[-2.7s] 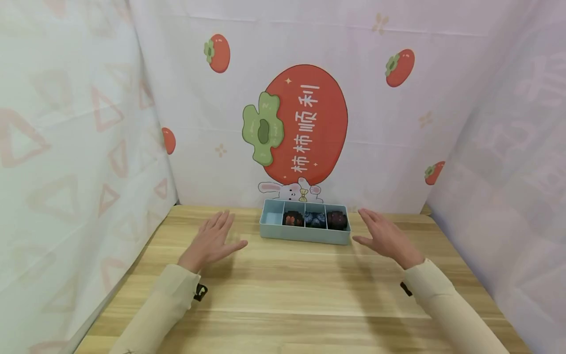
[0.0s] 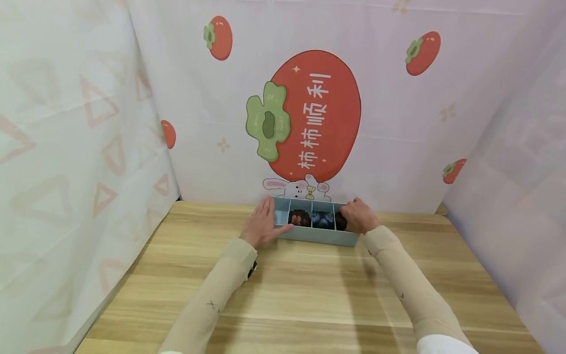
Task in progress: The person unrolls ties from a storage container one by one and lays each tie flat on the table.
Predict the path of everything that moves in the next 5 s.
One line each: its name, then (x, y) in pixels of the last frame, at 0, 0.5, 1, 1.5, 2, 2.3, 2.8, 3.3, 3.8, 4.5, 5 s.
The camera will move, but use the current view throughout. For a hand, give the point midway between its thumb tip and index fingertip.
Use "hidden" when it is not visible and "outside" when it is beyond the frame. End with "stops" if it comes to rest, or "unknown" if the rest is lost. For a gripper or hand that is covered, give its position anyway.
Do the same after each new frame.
dark brown floral tie: (341, 221) (342, 221) (343, 215) (342, 209) (342, 229) (340, 239) (331, 261) (320, 277) (315, 279) (321, 280) (326, 282)
right hand: (347, 223) (348, 226) (347, 222) (348, 217) (349, 237) (346, 249) (332, 269) (318, 275) (314, 275) (328, 276) (334, 280)

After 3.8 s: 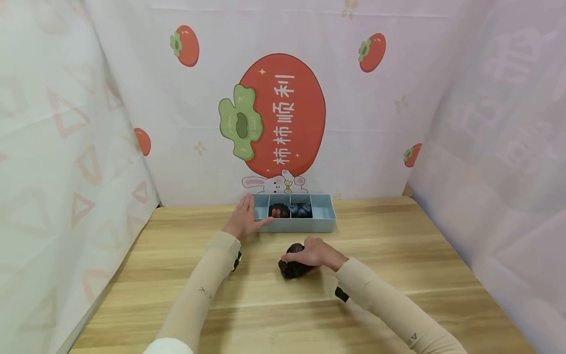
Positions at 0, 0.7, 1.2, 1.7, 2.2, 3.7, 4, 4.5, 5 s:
dark brown floral tie: (294, 264) (300, 264) (305, 265) (310, 267) (309, 269) (304, 269) (309, 269) (316, 270) (317, 271)
left hand: (262, 208) (249, 210) (283, 263) (283, 276) (284, 274) (269, 277) stops
right hand: (294, 260) (307, 260) (312, 263) (320, 265) (318, 264) (305, 261) (319, 261) (338, 265) (327, 256)

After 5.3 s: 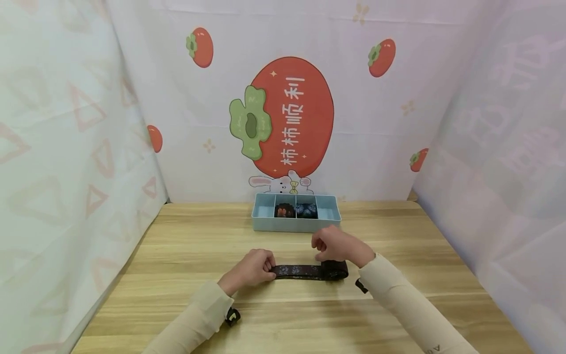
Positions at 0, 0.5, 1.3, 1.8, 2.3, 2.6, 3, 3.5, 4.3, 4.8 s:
dark brown floral tie: (317, 271) (314, 271) (324, 271) (320, 269) (307, 270) (305, 270) (307, 269) (317, 268) (298, 264) (291, 263)
left hand: (275, 275) (275, 275) (273, 274) (259, 272) (248, 272) (248, 273) (248, 273) (248, 272) (228, 271) (222, 270)
right hand: (316, 255) (322, 266) (354, 259) (360, 264) (331, 259) (322, 263) (334, 266) (358, 264) (344, 257) (322, 260)

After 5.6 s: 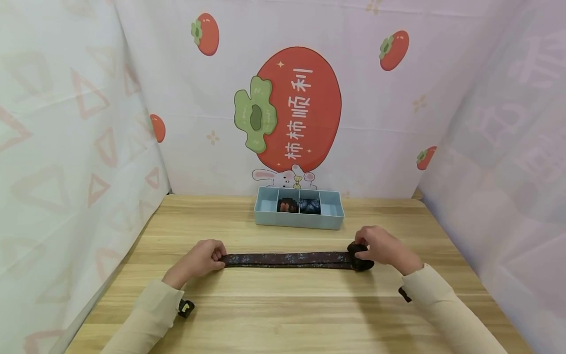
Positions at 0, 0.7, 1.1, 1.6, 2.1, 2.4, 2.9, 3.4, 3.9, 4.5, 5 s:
dark brown floral tie: (302, 260) (303, 260) (304, 260) (309, 260) (314, 260) (310, 260) (297, 259) (300, 258) (307, 259) (306, 259) (311, 259)
right hand: (358, 254) (355, 254) (354, 257) (374, 255) (388, 256) (381, 254) (353, 253) (367, 252) (389, 257) (376, 257) (397, 257)

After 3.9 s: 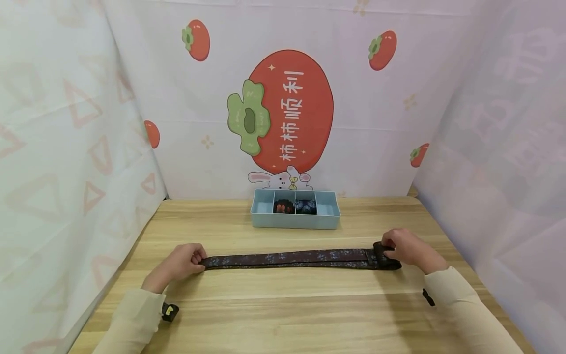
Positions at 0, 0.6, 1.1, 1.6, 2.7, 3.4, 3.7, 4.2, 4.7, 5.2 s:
dark brown floral tie: (303, 259) (303, 259) (308, 259) (312, 259) (293, 261) (299, 261) (299, 261) (298, 255) (298, 243) (297, 240)
left hand: (203, 267) (203, 268) (203, 268) (202, 268) (174, 269) (174, 269) (173, 269) (177, 260) (183, 245) (188, 232)
right hand: (386, 254) (372, 255) (393, 254) (410, 255) (390, 259) (418, 250) (419, 261) (413, 256) (409, 246) (399, 231)

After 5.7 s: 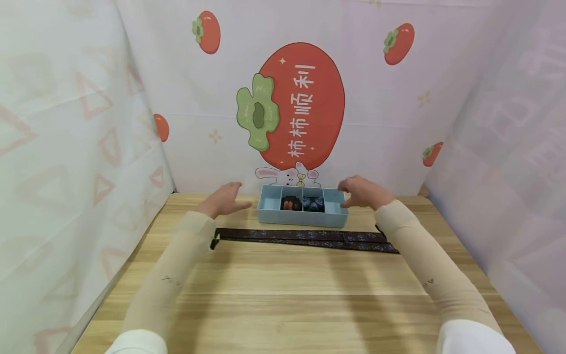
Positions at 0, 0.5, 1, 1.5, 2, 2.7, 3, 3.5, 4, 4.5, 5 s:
navy blue floral tie: (313, 205) (313, 205) (309, 204) (307, 207) (307, 205) (314, 192) (315, 182) (323, 202) (316, 248) (307, 269) (308, 272)
left hand: (245, 194) (276, 199) unknown
right hand: (341, 200) (312, 204) (313, 210) (315, 209) (312, 207) (313, 190) (316, 181) (325, 197) (326, 241) (314, 264) (315, 265)

